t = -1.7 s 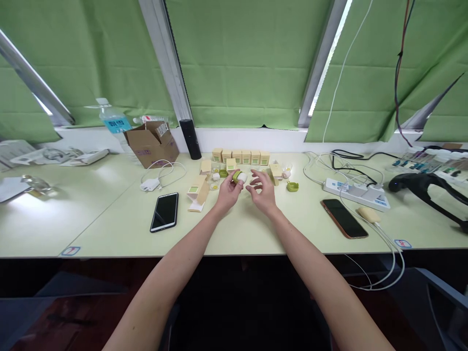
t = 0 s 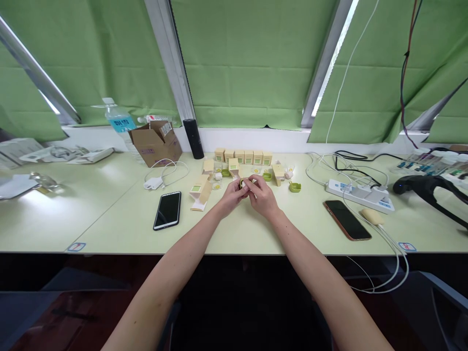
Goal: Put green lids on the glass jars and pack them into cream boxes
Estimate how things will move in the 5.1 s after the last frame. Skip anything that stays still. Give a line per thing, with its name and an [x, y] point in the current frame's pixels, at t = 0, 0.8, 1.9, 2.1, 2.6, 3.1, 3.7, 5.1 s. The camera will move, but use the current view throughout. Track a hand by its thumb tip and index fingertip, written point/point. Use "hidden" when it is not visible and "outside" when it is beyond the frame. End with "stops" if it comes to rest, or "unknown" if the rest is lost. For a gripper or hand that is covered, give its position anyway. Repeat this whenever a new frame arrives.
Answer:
green square lid: [244, 183] [238, 176] [228, 169] [234, 172] [249, 182] [253, 188] [257, 183] [254, 188]
small white figurine: [243, 185] [245, 178] [234, 173] [238, 175] [252, 186] hidden hidden hidden
clear glass jar: hidden hidden [248, 191] [255, 184] [255, 192] [254, 193] [255, 190] [253, 194]
left hand: [252, 187]/[251, 184] [242, 179]/[246, 174] [233, 176]/[232, 164] [238, 179]/[236, 165] [250, 190]/[250, 176] [252, 196]/[252, 184] [257, 193]/[249, 177] [253, 194]/[252, 184]
right hand: [250, 189]/[241, 180] [249, 188]/[250, 174] [250, 193]/[254, 192] [258, 188]/[262, 179] [256, 192]/[256, 183] stops

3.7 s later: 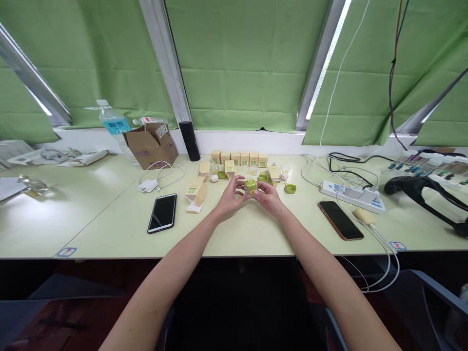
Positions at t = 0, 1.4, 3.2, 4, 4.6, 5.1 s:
green square lid: [251, 185] [248, 190] [248, 195] stops
cream carton with green label: [197, 192] [197, 192] [243, 177] [251, 182] [253, 183] [248, 183]
right hand: [253, 191]/[252, 185] [249, 194]/[253, 187] [249, 203]/[235, 186] [251, 191]/[251, 181] [254, 186]/[256, 176] [255, 190]/[251, 179]

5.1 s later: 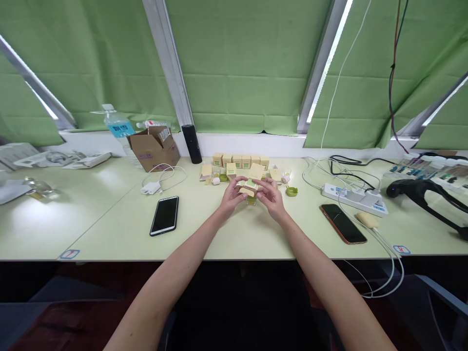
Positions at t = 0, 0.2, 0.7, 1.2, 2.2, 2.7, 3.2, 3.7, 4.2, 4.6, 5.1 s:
green square lid: [251, 200] [251, 200] [251, 200] [251, 200] [251, 200] [258, 191] [267, 182] [262, 185] [255, 189] [254, 192] [253, 195]
clear glass jar: hidden hidden hidden hidden [250, 202] [256, 197] [261, 183] [256, 187] [254, 196] hidden hidden
cream carton with green label: [250, 186] [250, 186] [249, 186] [251, 186] [235, 175] [240, 195] [244, 197] [250, 201] [253, 204] stops
left hand: [249, 195]/[247, 181] [248, 195]/[244, 183] [249, 192]/[243, 184] [249, 193]/[245, 185] [239, 185]/[228, 171] [240, 200]/[238, 180] [246, 200]/[237, 176] [251, 200]/[246, 185] [248, 197]/[248, 197] [248, 197]/[248, 181] [248, 198]/[249, 181]
right hand: [257, 193]/[253, 181] [255, 195]/[251, 182] [250, 198]/[250, 183] [252, 195]/[252, 183] [253, 196]/[253, 180] [256, 197]/[258, 187] [261, 186]/[266, 175] [257, 193]/[261, 178] [254, 198]/[255, 184] [256, 199]/[253, 187] [256, 191]/[253, 193]

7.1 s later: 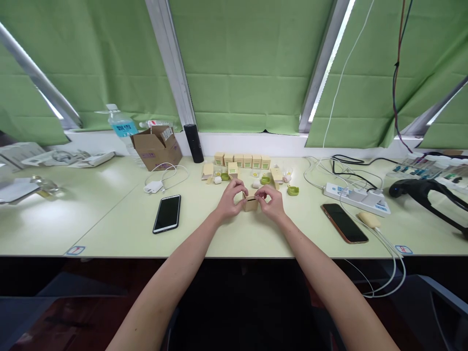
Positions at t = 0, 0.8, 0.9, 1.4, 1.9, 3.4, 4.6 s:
cream carton with green label: [251, 204] [250, 204] [250, 203] [248, 198] [249, 196] [250, 196] [260, 191]
cream carton with green label: [208, 170] [208, 170] [208, 170] [208, 170] [208, 170] [224, 177] hidden
clear glass jar: [218, 172] [218, 172] [218, 172] [218, 172] [218, 172] hidden [251, 212]
green square lid: [225, 176] [225, 176] [225, 176] [225, 176] [225, 176] [231, 186] [232, 186]
left hand: [247, 199]/[246, 197] [239, 202]/[247, 201] [237, 200]/[246, 197] [234, 194]/[237, 189] [232, 196]/[237, 189] [223, 184]/[223, 182] [247, 220]/[250, 201]
right hand: [257, 196]/[256, 198] [256, 195]/[258, 203] [257, 195]/[257, 201] [264, 186]/[264, 189] [250, 203]/[255, 192] [254, 202]/[255, 187] [261, 190]/[268, 179]

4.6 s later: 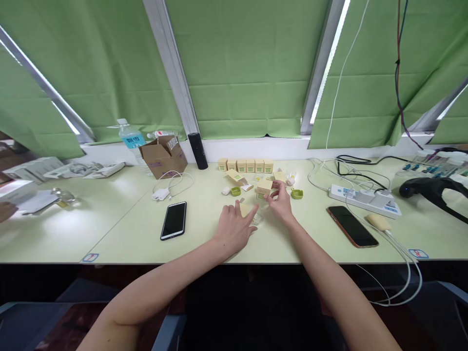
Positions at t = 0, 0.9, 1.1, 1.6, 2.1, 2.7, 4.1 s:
cream carton with green label: [264, 195] [215, 168] [214, 174] [219, 171] hidden hidden [222, 172]
left hand: [251, 224]/[254, 205] [219, 175]/[216, 168] [218, 179]/[215, 174] [221, 177]/[220, 171] [228, 180]/[234, 168] [228, 179]/[230, 175] unknown
right hand: [264, 195]/[271, 183] [258, 195]/[264, 183] [259, 197]/[263, 185] [257, 199]/[259, 188] [260, 197]/[261, 187] [260, 196]/[261, 187] [266, 191]/[267, 187]

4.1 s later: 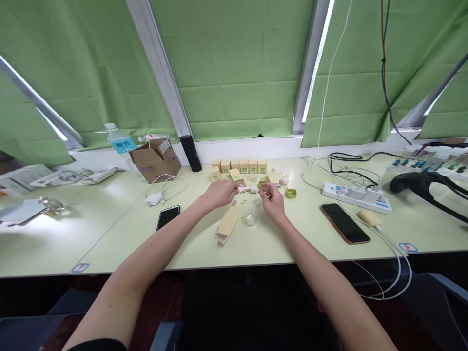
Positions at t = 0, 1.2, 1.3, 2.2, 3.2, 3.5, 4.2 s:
cream carton with green label: [228, 222] [219, 211] stops
green square lid: [229, 193] [229, 193] [229, 193] [209, 172] [236, 186] [236, 186] [242, 192]
tiny yellowish insert: [244, 202] [244, 202] [244, 202] [240, 203] [241, 192] [222, 195] hidden
right hand: [260, 191]/[260, 187] [255, 201]/[253, 196] [257, 200]/[254, 196] [249, 201]/[247, 199] [257, 181]/[261, 182] [251, 185]/[254, 182] [247, 191]/[242, 194]

